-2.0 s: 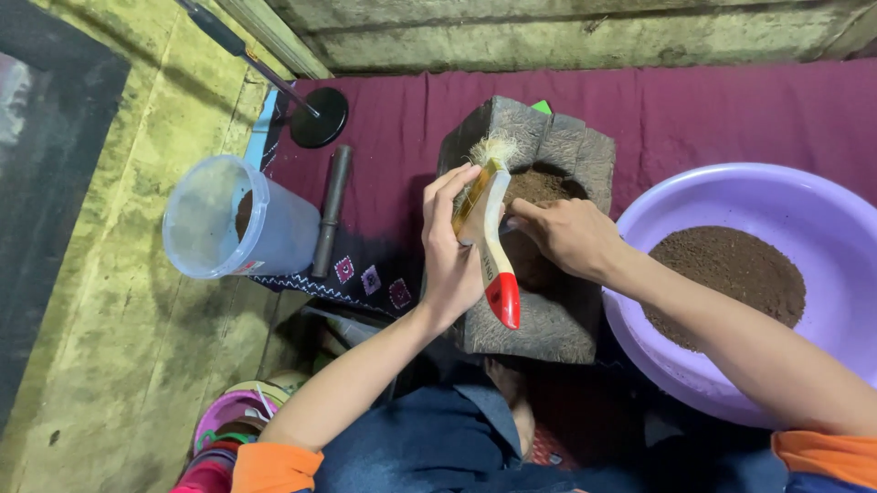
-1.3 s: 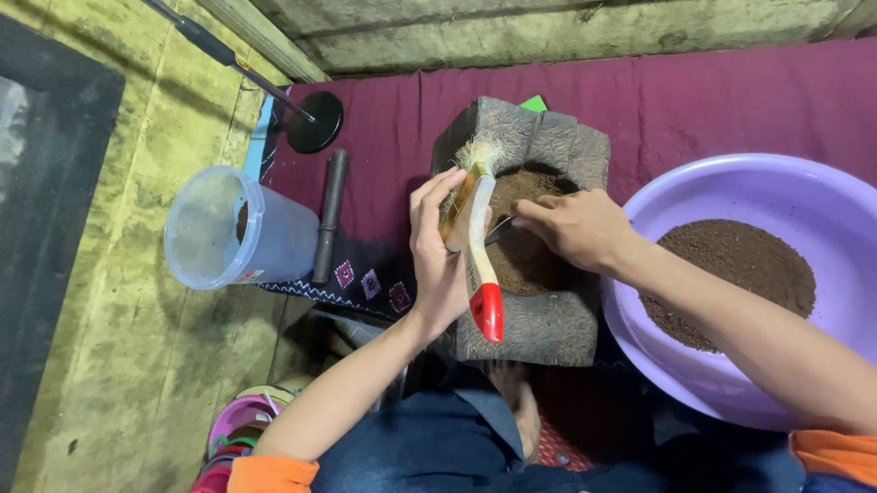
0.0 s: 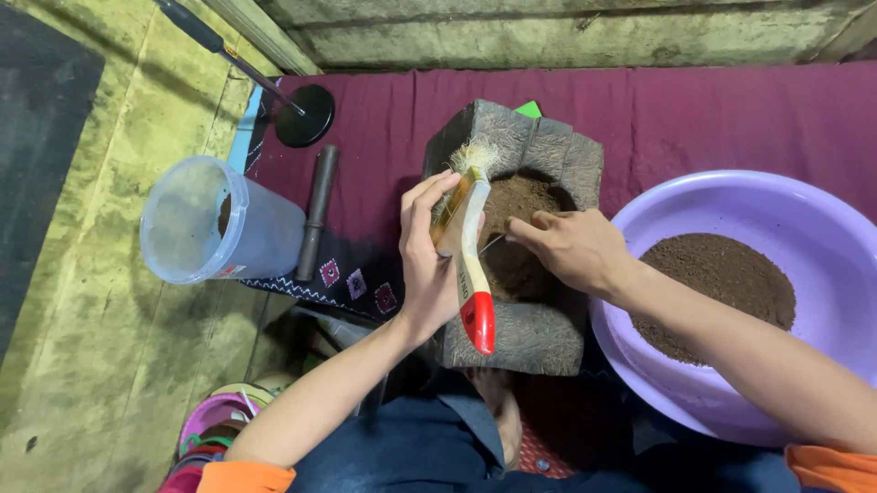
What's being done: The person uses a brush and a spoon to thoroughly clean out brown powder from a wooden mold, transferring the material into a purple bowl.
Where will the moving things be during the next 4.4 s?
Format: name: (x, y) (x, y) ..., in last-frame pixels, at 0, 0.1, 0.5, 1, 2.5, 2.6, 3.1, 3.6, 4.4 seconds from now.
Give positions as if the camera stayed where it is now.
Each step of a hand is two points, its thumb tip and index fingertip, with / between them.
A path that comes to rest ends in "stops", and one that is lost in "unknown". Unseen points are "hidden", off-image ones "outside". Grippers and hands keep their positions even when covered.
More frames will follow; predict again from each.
metal spoon: (507, 234) (502, 239) (530, 255) (510, 232) (534, 211) (525, 197) (543, 256) (523, 226) (547, 231)
left hand: (482, 212)/(458, 175) (484, 211)/(459, 173) (454, 221)/(447, 175) (445, 248)/(453, 172) stops
right hand: (531, 235)/(514, 222) (524, 238)/(505, 229) (555, 254)/(530, 242) (511, 235)/(517, 229) (547, 214)/(554, 202) (532, 206)/(541, 196) (572, 245)/(550, 236) (538, 226)/(528, 216) (589, 232)/(567, 219)

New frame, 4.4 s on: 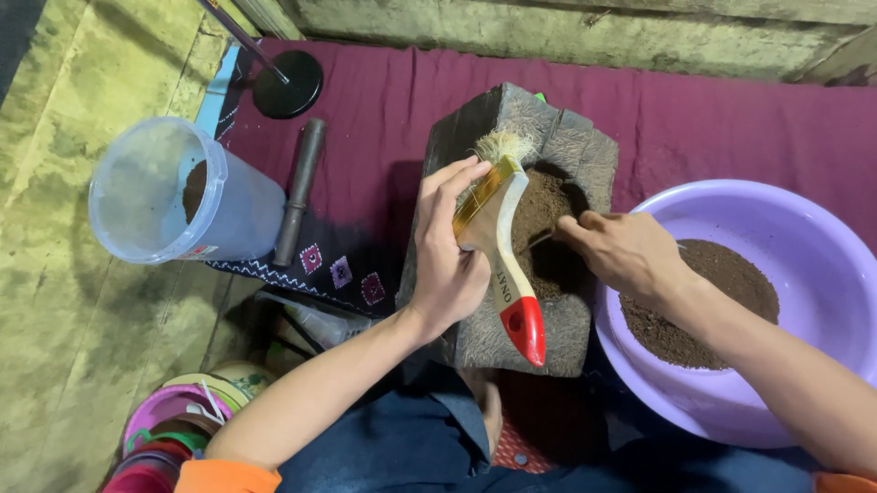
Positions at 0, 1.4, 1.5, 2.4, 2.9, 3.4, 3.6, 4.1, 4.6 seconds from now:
metal spoon: (552, 234) (590, 205) (590, 217) (587, 206) (585, 215) (580, 202) (581, 200) (585, 209) (593, 208)
right hand: (594, 239)/(573, 224) (599, 229)/(568, 181) (603, 250)/(571, 202) (593, 232)/(570, 185) (600, 241)/(576, 190) (588, 226)/(565, 179) (592, 227)/(562, 181) (595, 237)/(568, 191) (606, 233)/(580, 187)

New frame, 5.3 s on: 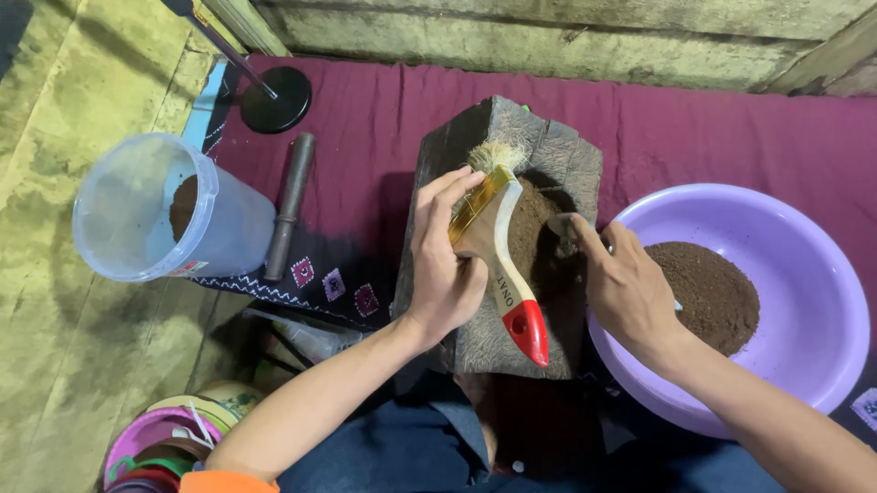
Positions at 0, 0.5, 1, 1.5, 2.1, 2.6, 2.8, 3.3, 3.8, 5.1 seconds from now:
metal spoon: (589, 241) (590, 244) (591, 244) (588, 250) (582, 224) (580, 226) (587, 233) (587, 237) (587, 234) (579, 222)
right hand: (605, 260)/(578, 213) (603, 270)/(577, 220) (605, 268)/(576, 224) (603, 266)/(576, 229) (597, 244)/(570, 202) (592, 242)/(568, 202) (598, 254)/(573, 215) (599, 257)/(576, 215) (599, 252)/(574, 212) (588, 249)/(566, 204)

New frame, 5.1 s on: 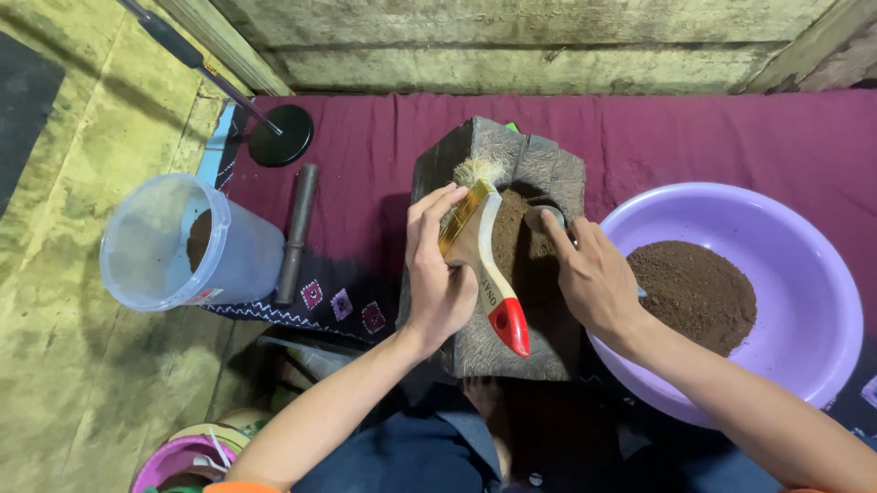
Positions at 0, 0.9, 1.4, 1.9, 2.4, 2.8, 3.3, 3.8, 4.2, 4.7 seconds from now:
wooden paintbrush with red-tipped handle: (482, 251) (487, 258) (574, 184) (598, 263) (578, 249) (484, 205) (459, 191) (464, 188) (465, 188) (459, 184)
metal spoon: (565, 230) (569, 309) (564, 335) (557, 337) (554, 344) (549, 339) (541, 223) (542, 220) (545, 223) (550, 225)
left hand: (458, 267)/(469, 188) (483, 257)/(473, 200) (545, 172)/(579, 133) (567, 263)/(593, 258) (534, 254)/(602, 245) (507, 185)/(504, 140) (490, 174)/(472, 135) stops
right hand: (576, 255)/(551, 214) (559, 352)/(573, 294) (551, 363)/(570, 323) (548, 365)/(566, 323) (547, 366)/(564, 326) (544, 363)/(554, 320) (544, 231)/(524, 204) (550, 232)/(531, 200) (557, 234)/(535, 203) (560, 240)/(537, 209)

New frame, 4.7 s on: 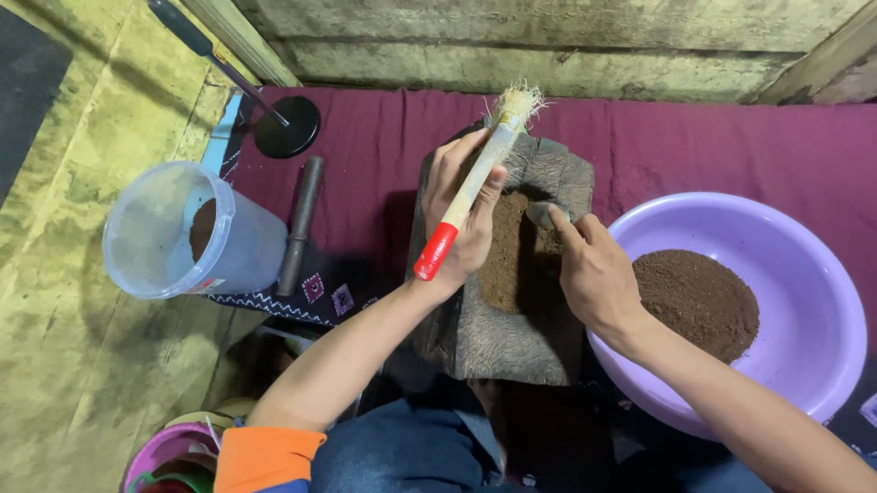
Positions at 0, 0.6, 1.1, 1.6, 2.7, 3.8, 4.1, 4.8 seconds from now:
wooden paintbrush with red-tipped handle: (477, 179) (484, 181) (486, 184) (489, 183) (472, 192) (476, 200) (470, 194) (481, 194)
metal spoon: (563, 225) (566, 225) (558, 227) (559, 228) (508, 241) (522, 240) (521, 281) (516, 239)
right hand: (574, 241)/(551, 208) (574, 242)/(556, 209) (575, 244)/(557, 216) (585, 255)/(567, 231) (510, 255)/(514, 254) (530, 249)/(536, 248) (545, 284)/(544, 283) (514, 249)/(530, 253)

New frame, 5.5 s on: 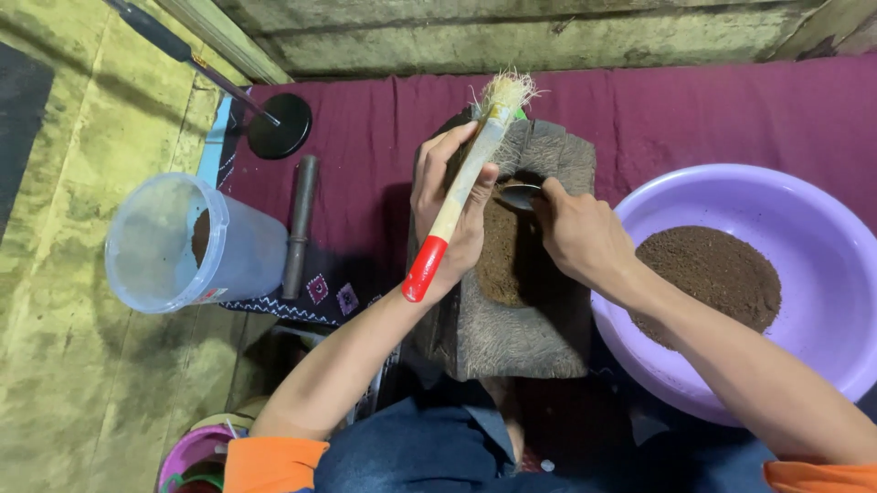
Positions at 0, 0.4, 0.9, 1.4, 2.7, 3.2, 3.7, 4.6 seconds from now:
metal spoon: (534, 199) (520, 230) (551, 227) (518, 226) (536, 249) (531, 212) (536, 241) (527, 235)
right hand: (536, 207)/(549, 208) (532, 239)/(540, 238) (566, 237)/(578, 234) (525, 238)/(540, 242) (563, 247)/(557, 241) (538, 223)/(552, 226) (557, 250)/(558, 245) (555, 234)/(541, 223)

